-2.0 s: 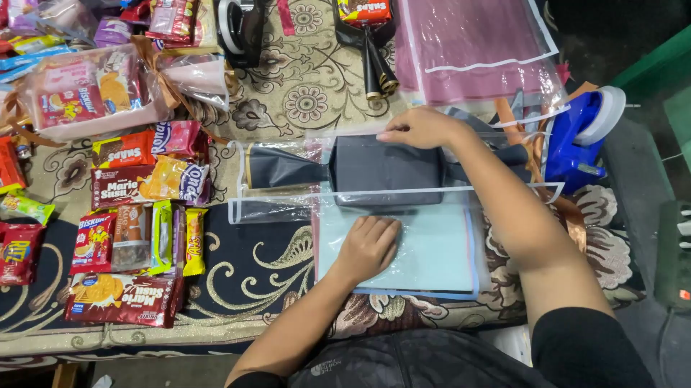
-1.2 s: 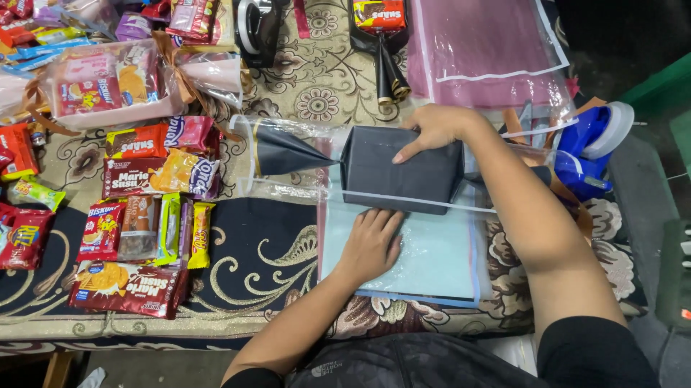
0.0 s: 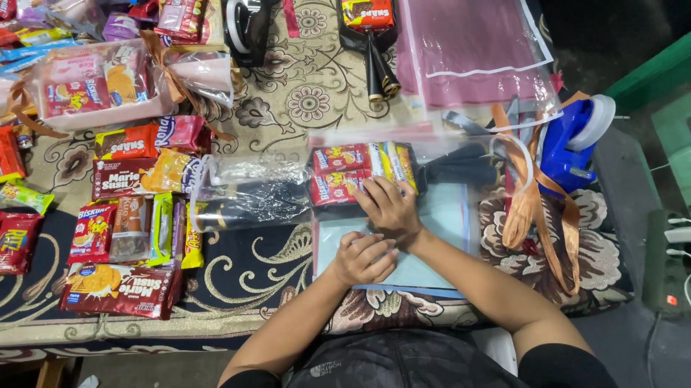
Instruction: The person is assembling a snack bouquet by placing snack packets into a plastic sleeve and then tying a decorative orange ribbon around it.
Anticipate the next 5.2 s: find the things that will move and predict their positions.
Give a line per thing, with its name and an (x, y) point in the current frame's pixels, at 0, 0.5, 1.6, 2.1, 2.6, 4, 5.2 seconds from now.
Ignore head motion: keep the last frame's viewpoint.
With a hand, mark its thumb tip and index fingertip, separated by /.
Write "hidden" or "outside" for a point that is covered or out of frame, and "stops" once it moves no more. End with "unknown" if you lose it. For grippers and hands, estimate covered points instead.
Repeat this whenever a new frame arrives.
orange ribbon: (570, 221) (570, 221) (570, 221) (571, 201) (570, 234) (540, 208) (491, 227)
left hand: (394, 254)/(399, 253) (390, 253)/(392, 248) (394, 171)/(395, 145) (393, 171)/(394, 144) (393, 173)/(394, 144) (448, 227)/(461, 139) (437, 204)/(428, 165)
right hand: (362, 199)/(353, 190) (390, 185)/(398, 165) (392, 196)/(402, 165) (580, 192)/(586, 191) (556, 258)/(575, 266) (524, 215)/(536, 206) (461, 238)/(474, 227)

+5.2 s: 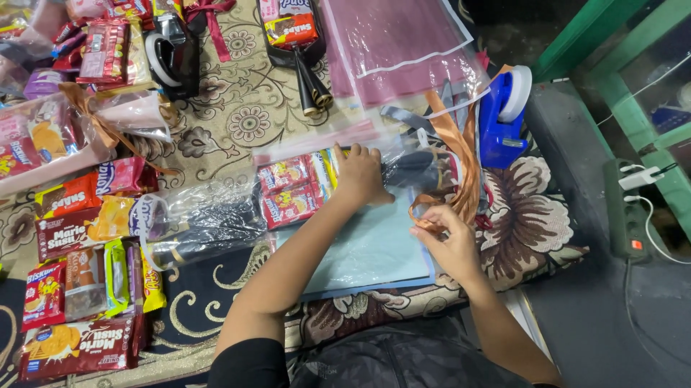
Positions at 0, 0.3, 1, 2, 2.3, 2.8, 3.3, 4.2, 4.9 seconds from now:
orange ribbon: (434, 213) (423, 211) (411, 191) (428, 184) (430, 181) (397, 187) (424, 189) (373, 111) (375, 131)
left hand: (389, 200)/(373, 163) (381, 193)/(372, 168) (373, 171)/(369, 159) (378, 171)/(377, 151) (376, 170)/(374, 151) (385, 173)/(380, 157) (387, 158)/(386, 163) (337, 104)/(352, 113) (356, 111)/(371, 110)
right hand: (411, 229)/(422, 216) (404, 235)/(404, 225) (384, 175)/(378, 163) (379, 176)/(380, 178) (376, 175)/(381, 187) (386, 213)/(409, 169) (383, 212)/(395, 164) (381, 194)/(388, 175) (373, 187)/(364, 182)

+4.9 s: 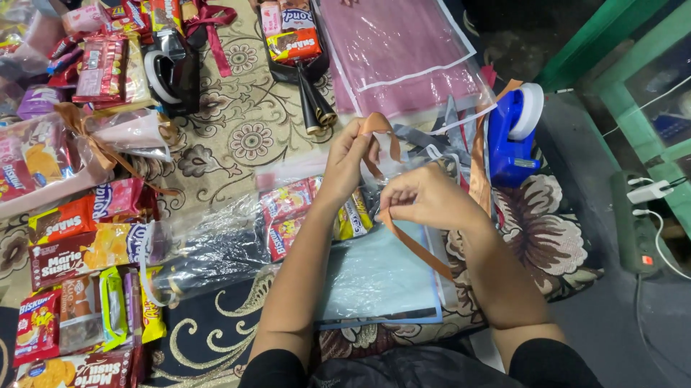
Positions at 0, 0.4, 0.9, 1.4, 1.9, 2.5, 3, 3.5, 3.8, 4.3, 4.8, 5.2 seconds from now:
orange ribbon: (389, 156) (379, 151) (381, 157) (384, 161) (380, 173) (380, 191) (379, 178) (387, 169) (387, 163) (382, 183) (379, 201) (375, 198)
left hand: (367, 132)/(382, 131) (372, 131)/(387, 132) (409, 183)/(407, 176) (397, 155)/(385, 176) (376, 142)/(371, 172) (382, 150)/(378, 155) (371, 161)/(370, 163) (373, 173)/(370, 171) (376, 158)/(373, 163) (379, 174)/(375, 166) (371, 167)/(374, 160) (375, 162)/(376, 155)
right hand: (387, 213)/(377, 208) (382, 151)/(377, 146) (382, 122)/(379, 126) (386, 113)/(386, 133) (390, 178)/(384, 163) (384, 189)/(372, 185) (380, 173)/(378, 157) (408, 139)/(405, 132) (413, 205)/(415, 159) (390, 194)/(388, 184) (387, 220)/(391, 222) (380, 222)/(392, 235)

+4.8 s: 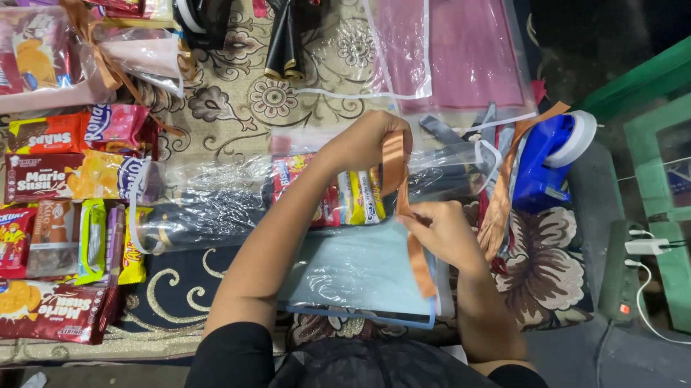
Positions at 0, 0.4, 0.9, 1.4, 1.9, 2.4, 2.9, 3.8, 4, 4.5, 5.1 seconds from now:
orange ribbon: (403, 196) (398, 192) (398, 180) (399, 187) (400, 189) (398, 192) stops
left hand: (405, 159)/(410, 153) (407, 154)/(411, 148) (384, 131)/(393, 123) (356, 107)/(353, 103) (395, 170)/(407, 168) (399, 180)/(401, 171) (401, 173)/(400, 169) (406, 189)/(405, 169) (402, 188)/(405, 169) (402, 189)/(405, 168) (403, 186)/(397, 176)
right hand: (404, 218)/(408, 221) (399, 219)/(409, 236) (407, 236)/(416, 247) (399, 273)/(421, 262) (403, 205)/(413, 203) (404, 211)/(411, 200) (401, 214)/(401, 220) (394, 213)/(406, 220) (397, 204)/(412, 204) (403, 204)/(407, 203) (471, 165)/(478, 159)

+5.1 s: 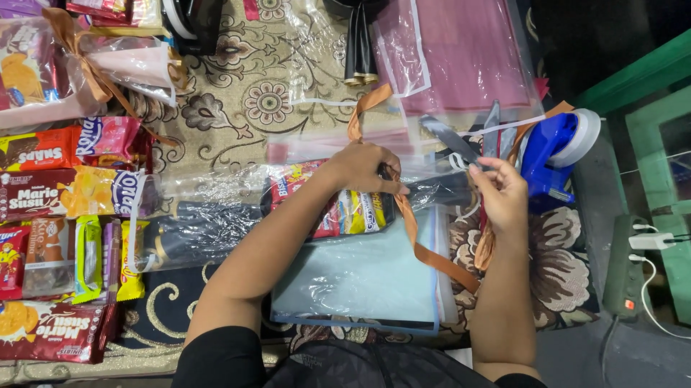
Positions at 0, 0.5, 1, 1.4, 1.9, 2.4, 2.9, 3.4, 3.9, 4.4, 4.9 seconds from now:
right hand: (472, 168)/(479, 161) (474, 173)/(481, 159) (469, 185)/(478, 162) (483, 163)/(479, 155) (473, 159)/(488, 145) (468, 226)/(483, 163) (471, 224)/(480, 168) (470, 225)/(483, 165) (474, 218)/(484, 157) (457, 215)/(472, 148) (460, 213)/(464, 155)

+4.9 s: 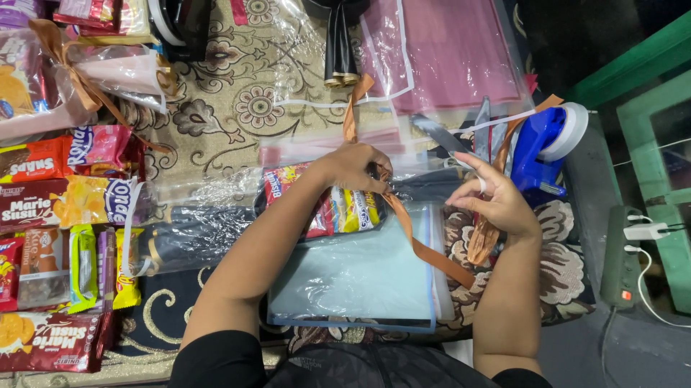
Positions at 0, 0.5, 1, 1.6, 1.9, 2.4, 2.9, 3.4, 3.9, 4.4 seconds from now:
right hand: (453, 208)/(454, 150) (462, 213)/(458, 159) (457, 209)/(478, 146) (402, 198)/(401, 178) (400, 196)/(395, 176) (396, 195)/(396, 179) (398, 194)/(400, 168) (393, 196)/(398, 167) (459, 159)/(455, 151) (476, 145)/(460, 147)

